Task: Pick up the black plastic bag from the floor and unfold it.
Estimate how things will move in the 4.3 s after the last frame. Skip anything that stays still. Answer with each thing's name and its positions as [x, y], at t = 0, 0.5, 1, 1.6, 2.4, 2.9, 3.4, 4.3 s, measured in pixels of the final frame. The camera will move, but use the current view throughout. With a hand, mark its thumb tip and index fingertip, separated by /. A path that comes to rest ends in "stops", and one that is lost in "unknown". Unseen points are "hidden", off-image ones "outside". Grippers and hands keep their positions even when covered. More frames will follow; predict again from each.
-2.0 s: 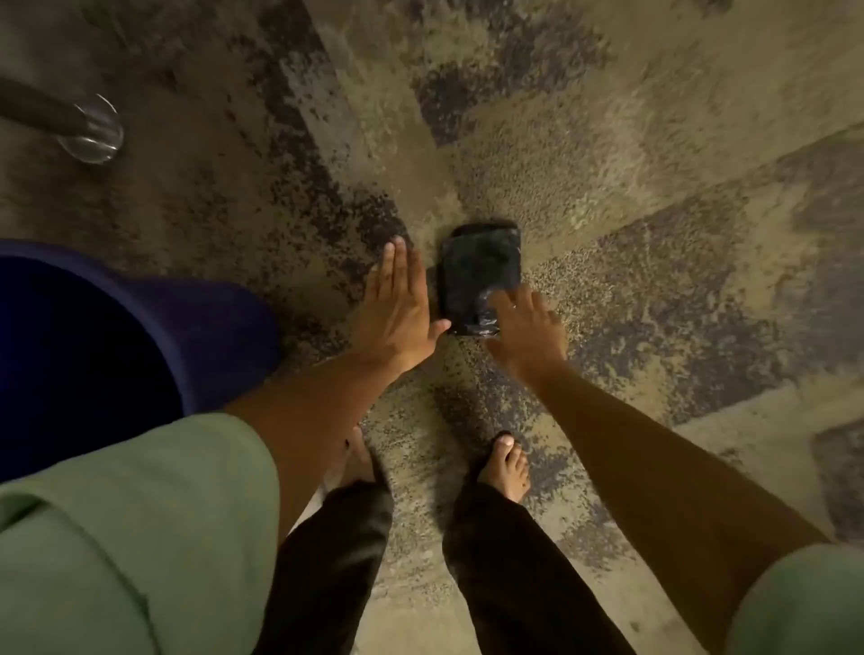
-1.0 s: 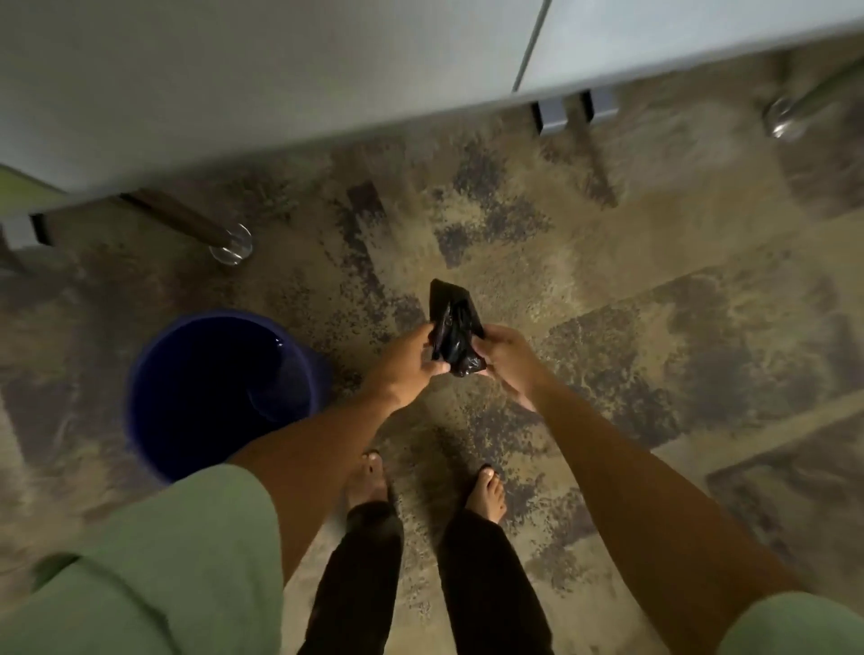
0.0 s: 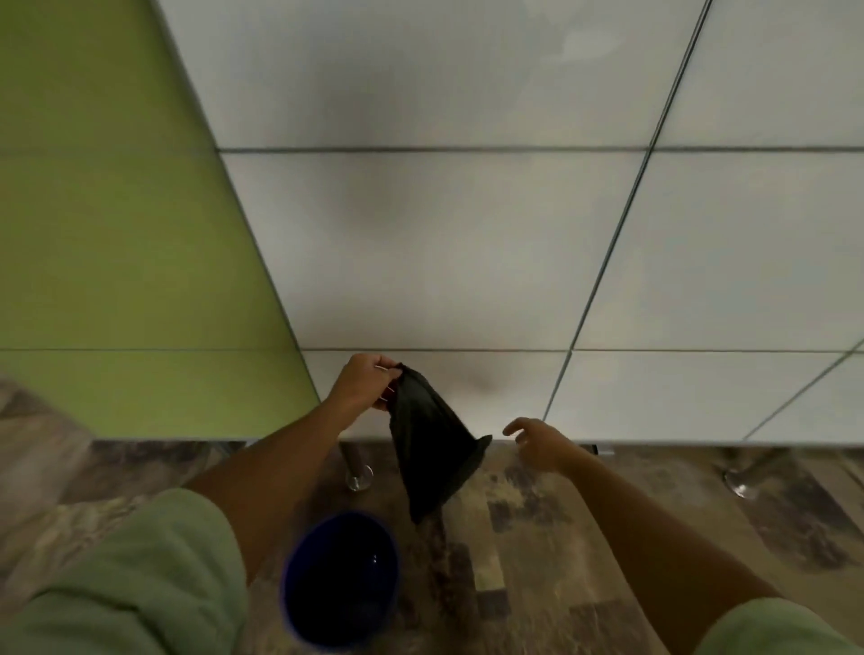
black plastic bag: [432, 443] [373, 472] [344, 480] [292, 464] [257, 445] [278, 444] [240, 451] [248, 442]
left hand: [398, 372]/[401, 375] [380, 370]/[379, 371] [327, 405]/[308, 387] [193, 390]/[212, 394] [186, 348]/[201, 391] [231, 405]/[222, 427] [214, 384]/[233, 407] [103, 433]/[145, 420]
right hand: [523, 454]/[503, 440] [357, 411]/[366, 422] [342, 397]/[329, 406] [315, 359]/[313, 394] [301, 382]/[283, 383] [317, 373]/[308, 376] [272, 384]/[258, 388] [352, 399]/[351, 380]

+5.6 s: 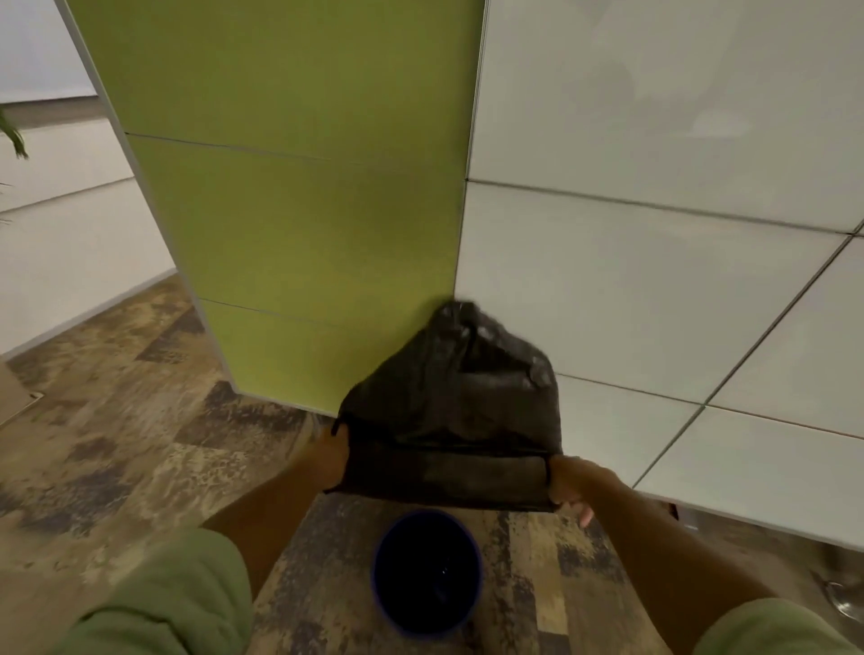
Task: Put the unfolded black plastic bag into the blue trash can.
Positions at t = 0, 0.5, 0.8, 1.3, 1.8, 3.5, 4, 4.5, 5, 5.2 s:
black plastic bag: hidden [437, 485] [430, 510] [420, 546] [418, 559] [422, 565] [425, 564] [425, 575] [425, 598] [424, 597]

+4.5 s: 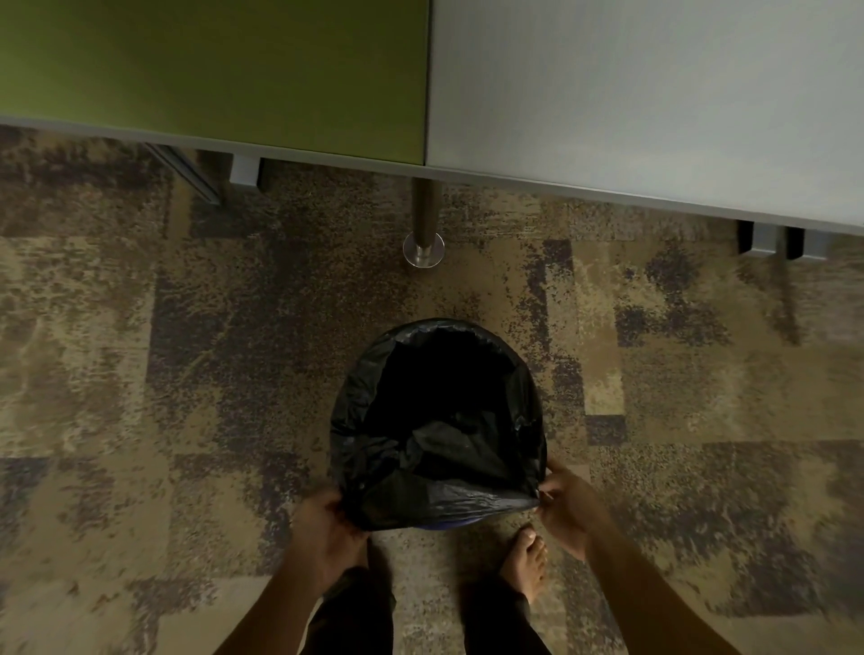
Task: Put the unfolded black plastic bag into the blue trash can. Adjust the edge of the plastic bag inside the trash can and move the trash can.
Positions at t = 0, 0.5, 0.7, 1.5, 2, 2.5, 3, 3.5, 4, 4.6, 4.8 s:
black plastic bag: [437, 427] [441, 448] [438, 442] [435, 411] [438, 409] [437, 411] [432, 413] [404, 464] [85, 550] outside outside
blue trash can: [437, 427] [437, 427] [437, 427] [437, 427] [437, 427] [437, 427] [433, 414] [408, 461] [126, 528] outside outside
left hand: [351, 498]/[371, 483] [368, 551]/[369, 533] [363, 534]/[361, 516] [371, 504]/[378, 479] [336, 435]/[337, 418] [398, 477]/[382, 458] [332, 427]/[347, 438] [253, 471]/[276, 499] outside outside outside
right hand: [537, 494]/[523, 456] [534, 519]/[520, 504] [518, 496]/[521, 495] [512, 478]/[506, 473] [564, 455]/[582, 430] [460, 475]/[480, 451] [512, 409]/[526, 397] [533, 479]/[521, 436] [364, 471]/[349, 421] outside [70, 304]/[67, 296]

